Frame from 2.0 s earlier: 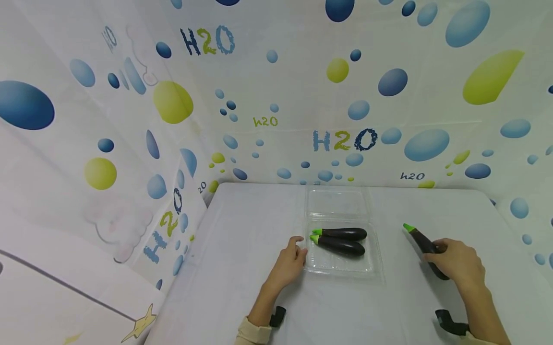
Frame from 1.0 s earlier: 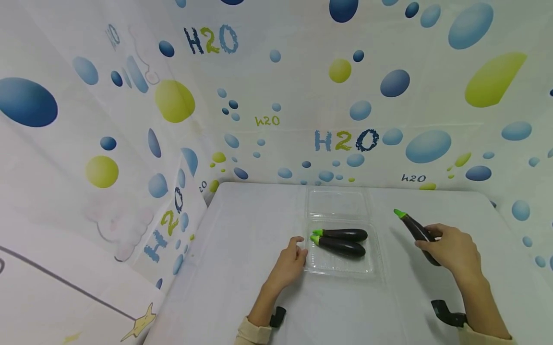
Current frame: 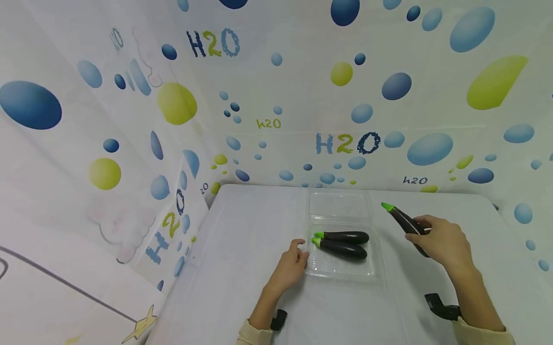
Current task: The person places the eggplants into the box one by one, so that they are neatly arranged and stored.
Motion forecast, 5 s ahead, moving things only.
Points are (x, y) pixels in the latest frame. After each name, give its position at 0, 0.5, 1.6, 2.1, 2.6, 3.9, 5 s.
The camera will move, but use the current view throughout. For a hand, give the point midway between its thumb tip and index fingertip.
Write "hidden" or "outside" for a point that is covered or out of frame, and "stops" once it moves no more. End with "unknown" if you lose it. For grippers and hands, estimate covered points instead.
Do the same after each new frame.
dark purple eggplant with green stem: (410, 227) (403, 226) (385, 222) (376, 224) (364, 227) (343, 244) (343, 252)
right hand: (405, 230) (397, 228) (378, 226) (369, 227) (358, 230) (339, 246) (338, 254)

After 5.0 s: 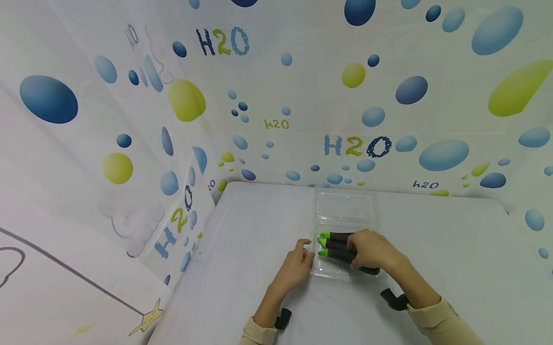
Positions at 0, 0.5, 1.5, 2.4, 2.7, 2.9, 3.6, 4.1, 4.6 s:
dark purple eggplant with green stem: (348, 259) (348, 258) (344, 269) stops
left hand: (306, 247) (306, 246) (303, 250) (303, 251) (302, 251) (302, 251) (296, 240) (295, 227) (300, 224)
right hand: (343, 260) (343, 260) (342, 270) (342, 266) (344, 259) (349, 255) (371, 239) (376, 229) (377, 224)

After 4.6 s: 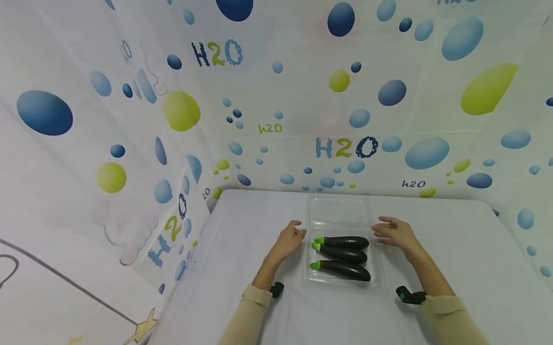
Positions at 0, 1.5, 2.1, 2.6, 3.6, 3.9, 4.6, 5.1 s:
left hand: (296, 225) (301, 221) (301, 227) (299, 227) (298, 227) (296, 236) (297, 253) (298, 267)
right hand: (369, 222) (368, 223) (371, 231) (377, 232) (374, 241) (376, 241) (380, 257) (380, 273)

